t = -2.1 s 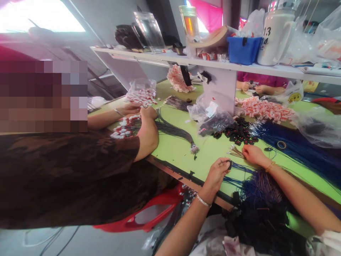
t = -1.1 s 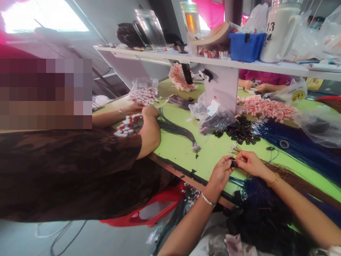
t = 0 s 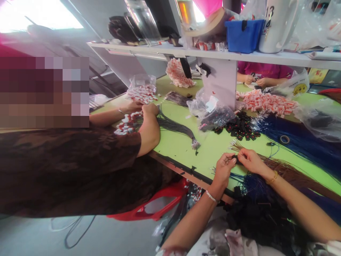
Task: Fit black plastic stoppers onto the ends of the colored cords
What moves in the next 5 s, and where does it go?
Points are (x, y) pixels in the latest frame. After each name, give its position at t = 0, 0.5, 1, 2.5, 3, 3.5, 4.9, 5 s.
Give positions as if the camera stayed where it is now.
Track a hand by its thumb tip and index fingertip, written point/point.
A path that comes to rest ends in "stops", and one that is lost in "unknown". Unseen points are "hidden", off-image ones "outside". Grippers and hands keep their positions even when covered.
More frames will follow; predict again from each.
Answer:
left hand: (237, 159)/(234, 155) (240, 164)/(238, 159) (253, 170)/(252, 165) (221, 163)/(219, 158) (224, 165)/(223, 155) (226, 166)/(223, 160) (226, 160)/(225, 155) (227, 159)/(225, 155)
right hand: (238, 156)/(240, 161) (241, 154)/(243, 159) (228, 172)/(229, 175) (229, 164)/(232, 169) (230, 166)/(233, 170) (229, 166)/(229, 169) (232, 156)/(233, 158) (233, 158)/(234, 160)

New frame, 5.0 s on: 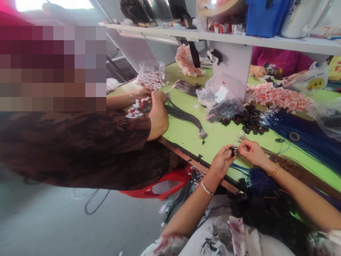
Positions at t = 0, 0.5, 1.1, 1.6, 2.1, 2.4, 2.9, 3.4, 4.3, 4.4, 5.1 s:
blue cord: (249, 166) (250, 166) (251, 166) (251, 161) (253, 159) (253, 161) (253, 163) (253, 165) hidden hidden hidden
left hand: (233, 151)/(232, 147) (233, 151)/(233, 146) (236, 151)/(233, 148) (238, 149)/(235, 147) (238, 149)/(236, 146) (237, 148)/(236, 145) (237, 148)/(237, 145) (239, 149)/(238, 147) (273, 195)/(283, 189) (287, 215)/(301, 214) (245, 128)/(244, 125)
right hand: (239, 150)/(240, 152) (240, 152)/(241, 155) (238, 152)/(239, 155) (244, 140)/(244, 144) (248, 133)/(248, 136) (244, 146)/(245, 148) (244, 149)/(244, 151) (242, 151)/(242, 153) (242, 156)/(242, 161) (240, 159)/(240, 163) (233, 162)/(234, 163)

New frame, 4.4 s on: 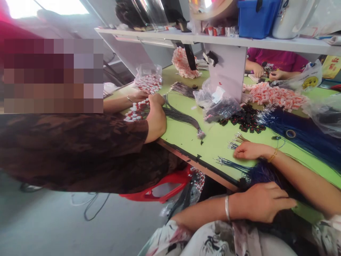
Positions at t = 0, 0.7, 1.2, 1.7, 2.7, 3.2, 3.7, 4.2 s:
black plastic stopper: hidden (241, 125) (224, 125) (223, 150) (229, 151) (231, 154) (233, 150) (235, 151)
left hand: (284, 210)/(298, 207) (242, 127)/(241, 125) (223, 127)/(222, 123) (223, 146)/(224, 143) (231, 149)/(232, 147) (234, 151)/(232, 151) (238, 152)/(236, 148) (237, 149)/(237, 147)
right hand: (238, 157)/(238, 161) (232, 161)/(233, 162) (234, 158)/(233, 159) (235, 154)/(236, 156) (236, 155)/(238, 159) (235, 155)/(238, 160) (247, 144)/(248, 146) (248, 141)/(249, 143)

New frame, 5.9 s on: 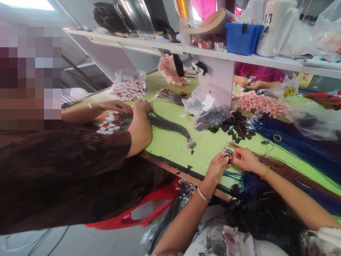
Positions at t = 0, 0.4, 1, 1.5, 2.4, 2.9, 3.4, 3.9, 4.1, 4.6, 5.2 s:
right hand: (234, 159)/(235, 162) (233, 160)/(234, 163) (277, 140)/(277, 140) (276, 143)/(275, 143) (283, 164)/(295, 170) (285, 171)/(284, 177) (244, 149)/(244, 150) (245, 148)/(244, 149) (246, 144)/(245, 146) (235, 142)/(236, 145) (233, 157)/(236, 159)

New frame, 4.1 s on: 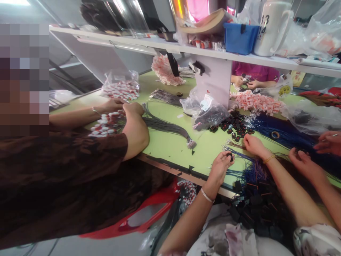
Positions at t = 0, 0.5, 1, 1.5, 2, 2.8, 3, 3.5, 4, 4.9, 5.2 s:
black plastic stopper: hidden hidden hidden hidden hidden hidden (212, 129) (213, 137) (207, 144) (221, 154) (220, 156)
left hand: (232, 156)/(230, 153) (232, 156)/(230, 153) (230, 155)/(229, 152) (232, 155)/(229, 153) (233, 155)/(231, 154) (227, 150)/(230, 146) (212, 132)/(212, 127) (211, 139)/(214, 136) (210, 146)/(210, 144) (220, 154)/(220, 150) (219, 153)/(218, 152)
right hand: (245, 141)/(244, 143) (235, 139)/(236, 142) (234, 154)/(237, 156) stops

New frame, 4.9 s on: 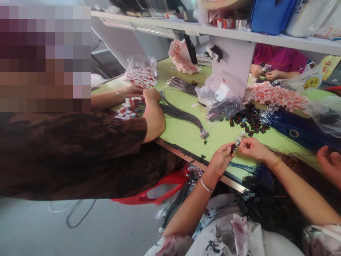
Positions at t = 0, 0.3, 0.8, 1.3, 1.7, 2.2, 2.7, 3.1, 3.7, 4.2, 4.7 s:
blue cord: (256, 156) (255, 158) (255, 159) (254, 161) (252, 161) (253, 162) (254, 162) stops
left hand: (233, 147)/(233, 143) (232, 146)/(231, 145) (234, 148)/(231, 147) (236, 148)/(231, 148) (235, 151)/(230, 150) (236, 152)/(232, 149) (236, 150)/(231, 147) (235, 149)/(232, 146) (236, 150)/(233, 147) (238, 149)/(234, 148) (240, 149)/(236, 148)
right hand: (240, 150)/(243, 152) (240, 152)/(243, 154) (240, 154)/(241, 155) (239, 154)/(241, 156) (244, 144)/(245, 147) (243, 148)/(243, 149) (243, 146)/(243, 148) (243, 149)/(244, 151) (243, 152)/(244, 153) (242, 152)/(244, 154) (253, 139)/(253, 139)

